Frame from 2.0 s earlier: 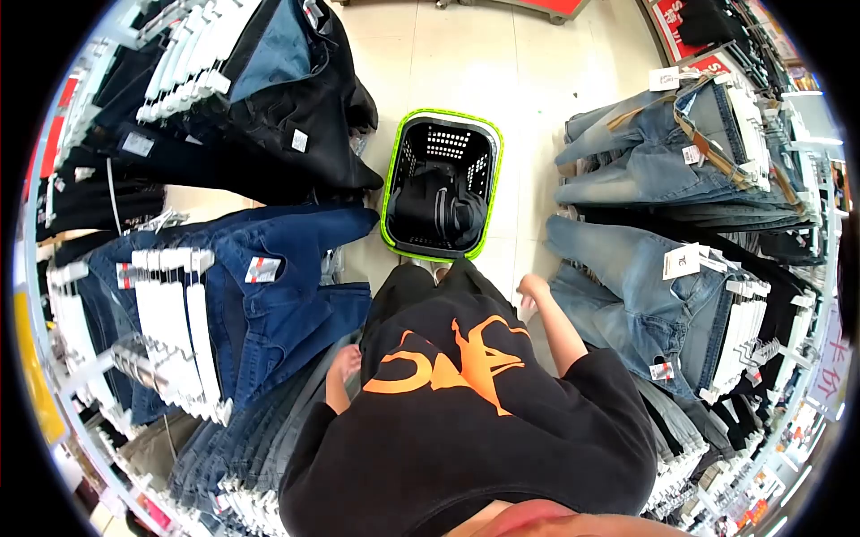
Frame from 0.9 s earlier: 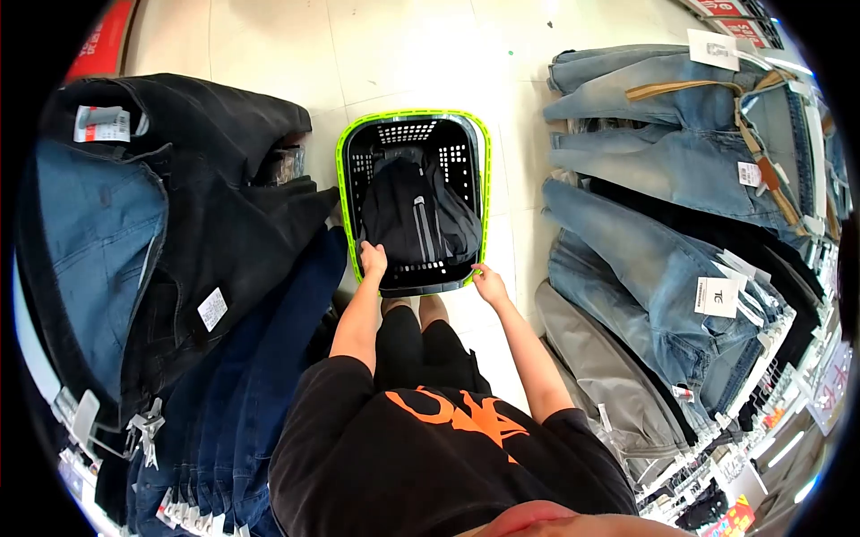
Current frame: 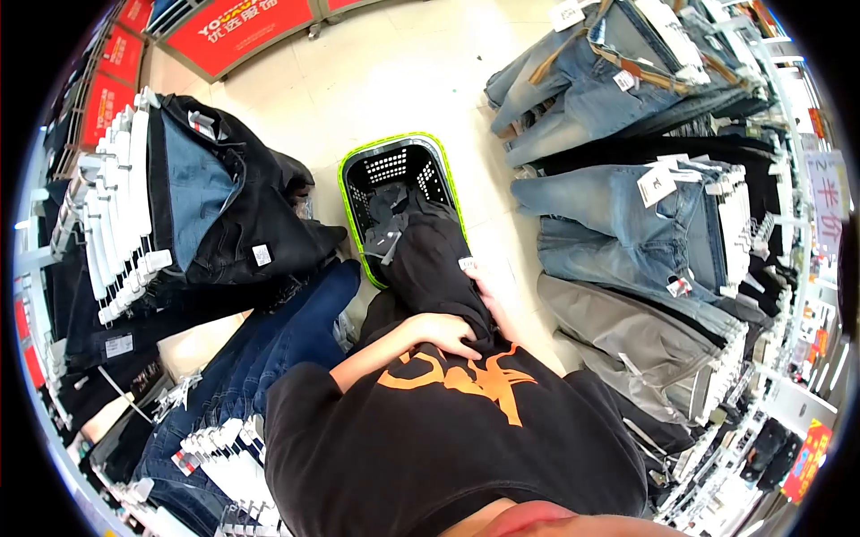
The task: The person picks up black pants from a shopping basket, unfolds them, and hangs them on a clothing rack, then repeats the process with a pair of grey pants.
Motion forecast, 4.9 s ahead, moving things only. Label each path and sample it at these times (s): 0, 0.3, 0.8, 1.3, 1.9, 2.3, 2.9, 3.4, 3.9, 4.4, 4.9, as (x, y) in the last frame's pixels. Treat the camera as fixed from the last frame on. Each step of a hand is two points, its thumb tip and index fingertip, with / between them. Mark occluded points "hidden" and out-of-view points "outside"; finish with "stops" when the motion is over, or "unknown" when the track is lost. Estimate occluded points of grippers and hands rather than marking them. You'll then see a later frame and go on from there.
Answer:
black pants with white drawstring: (433, 266) (469, 296) (559, 325) (630, 432) (624, 469) (639, 459) (659, 482) (651, 493) (646, 501) (630, 518) (630, 528)
left hand: (475, 358)/(464, 349) (413, 288)/(433, 291) (524, 304)/(544, 309) (605, 437)/(623, 428) (615, 449)/(627, 436) (651, 422)/(655, 419) (670, 452)/(680, 449) (671, 469)/(680, 465) (661, 479)/(670, 475) (640, 489)/(641, 481) (631, 504)/(635, 501)
right hand: (462, 272)/(454, 264) (490, 314)/(480, 303) (539, 389)/(533, 369) (613, 441)/(631, 427) (598, 474)/(606, 466) (625, 479)/(626, 477) (635, 506)/(634, 506) (640, 515)/(638, 515) (632, 516)/(629, 517) (618, 533)/(615, 536) outside

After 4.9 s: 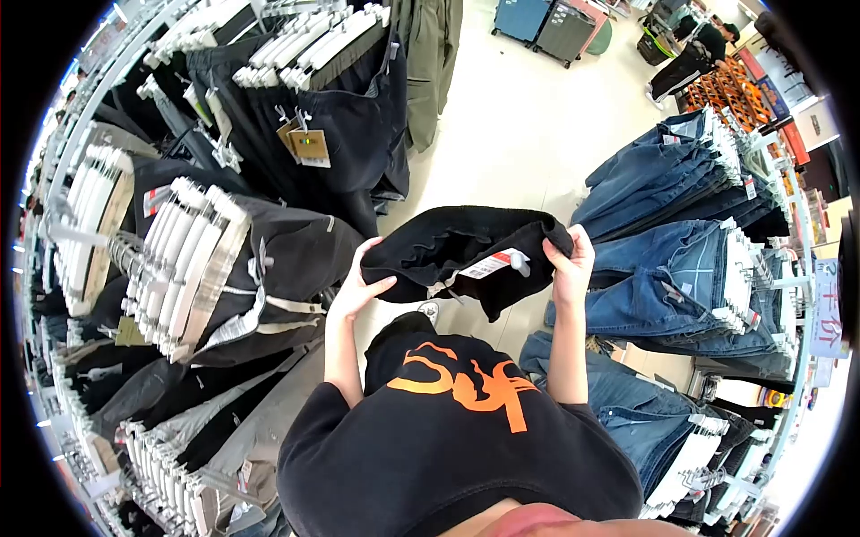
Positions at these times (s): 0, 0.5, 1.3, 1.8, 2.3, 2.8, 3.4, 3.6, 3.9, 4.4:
black pants with white drawstring: (464, 255) (441, 249) (379, 432) (403, 524) outside outside outside outside outside outside
left hand: (397, 282)/(383, 240) (389, 301)/(372, 292) (435, 499)/(403, 526) outside outside outside outside outside outside outside
right hand: (544, 242)/(559, 247) (529, 231)/(539, 228) (431, 510)/(417, 503) outside outside outside outside outside outside outside

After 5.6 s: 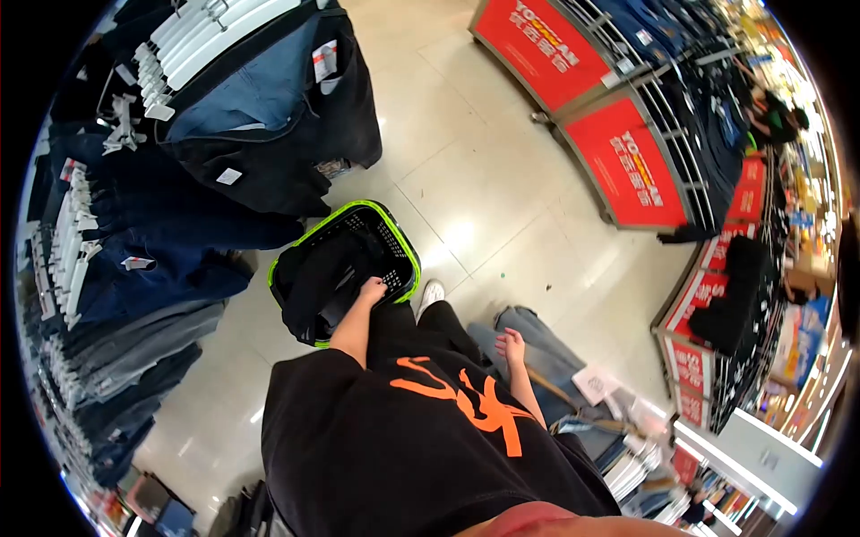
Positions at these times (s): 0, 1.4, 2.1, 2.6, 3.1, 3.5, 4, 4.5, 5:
black shopping basket with green handles: (349, 268) (333, 288) (297, 298) (266, 304) (272, 306) (278, 309) (289, 304) (333, 266) (405, 241)
left hand: (384, 286)/(380, 282) (302, 359)/(296, 362) (227, 370)/(206, 351) (180, 330)/(150, 306) (179, 297)/(179, 281) (183, 325)/(184, 305) (197, 320)/(201, 307) (214, 265)/(215, 238) (296, 193)/(305, 164)
right hand: (504, 336)/(502, 329) (320, 385)/(310, 365) (229, 393)/(233, 393) (207, 385)/(206, 384) (218, 396)/(218, 392) (233, 414)/(235, 408) (246, 412)/(248, 409) (227, 366)/(236, 362) (273, 292)/(282, 293)

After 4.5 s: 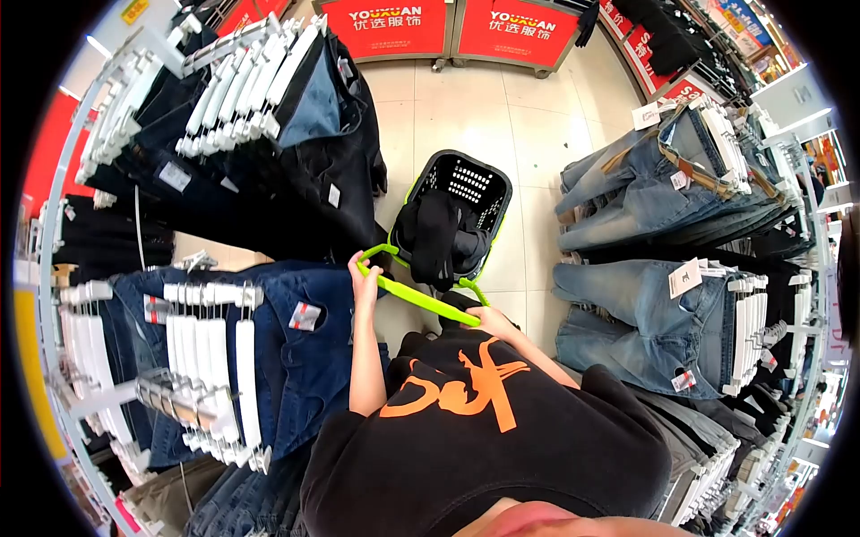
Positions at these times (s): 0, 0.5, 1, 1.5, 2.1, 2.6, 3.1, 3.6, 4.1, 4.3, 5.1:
black shopping basket with green handles: (451, 215) (481, 133) (506, 92) (535, 79) (570, 68) (575, 65) (565, 63) (537, 58) (526, 63) (530, 65) (592, 79)
left hand: (378, 269)/(360, 250) (398, 152)/(386, 132) (427, 88)/(424, 73) (461, 57)/(461, 45) (517, 37)/(517, 30) (514, 28)/(508, 27) (495, 26)/(486, 25) (451, 25)/(448, 25) (432, 50)/(433, 55) (436, 54)/(437, 61) (503, 59)/(502, 64)
right hand: (465, 328)/(467, 321) (448, 217)/(452, 221) (457, 151)/(459, 154) (475, 115)/(477, 118) (519, 76)/(518, 82) (506, 56)/(507, 63) (478, 52)/(479, 58) (444, 69)/(446, 71) (453, 101)/(453, 102) (459, 106)/(459, 106) (515, 101)/(516, 103)

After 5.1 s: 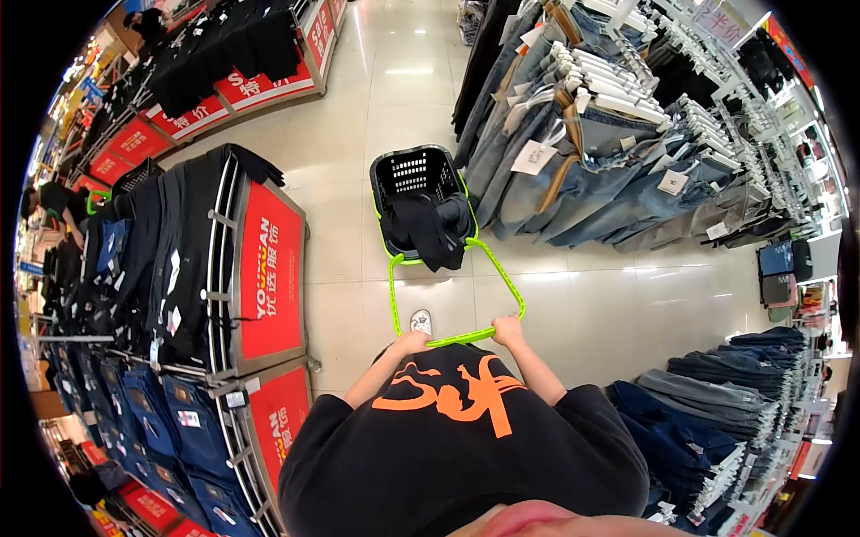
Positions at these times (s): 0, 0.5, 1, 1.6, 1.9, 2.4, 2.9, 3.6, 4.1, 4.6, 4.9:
black shopping basket with green handles: (423, 201) (411, 144) (408, 90) (397, 60) (397, 47) (405, 29) (420, 17) (441, 5) (470, 7) (502, 12) (519, 15)
left hand: (436, 350)/(432, 345) (399, 291)/(395, 286) (394, 199)/(392, 197) (354, 142)/(355, 141) (342, 113)/(342, 112) (340, 76)/(342, 75) (354, 50)/(356, 49) (374, 15)/(375, 14) (402, 7)/(404, 6) (434, 9)/(436, 9) (454, 6)/(456, 5)
right hand: (497, 334)/(495, 331) (460, 272)/(462, 269) (454, 193)/(454, 190) (412, 142)/(416, 143) (390, 119)/(398, 122) (377, 87)/(383, 91) (383, 64)/(390, 68) (380, 27)/(384, 32) (408, 25)/(410, 31) (441, 22)/(444, 26) (462, 24)/(463, 27)

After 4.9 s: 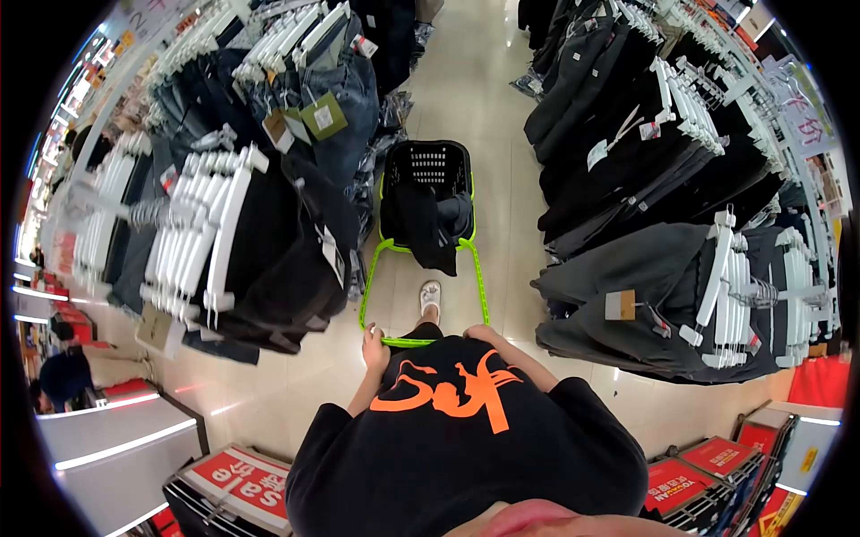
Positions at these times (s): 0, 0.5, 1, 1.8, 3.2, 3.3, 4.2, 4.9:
black shopping basket with green handles: (427, 195) (426, 117) (434, 69) (441, 18) outside outside outside outside
left hand: (382, 341)/(381, 336) (372, 232)/(372, 224) (377, 149)/(378, 142) (395, 52)/(398, 46) outside outside outside outside
right hand: (465, 343)/(464, 339) (454, 243)/(457, 237) (457, 158)/(455, 158) (456, 62)/(457, 64) outside outside outside outside

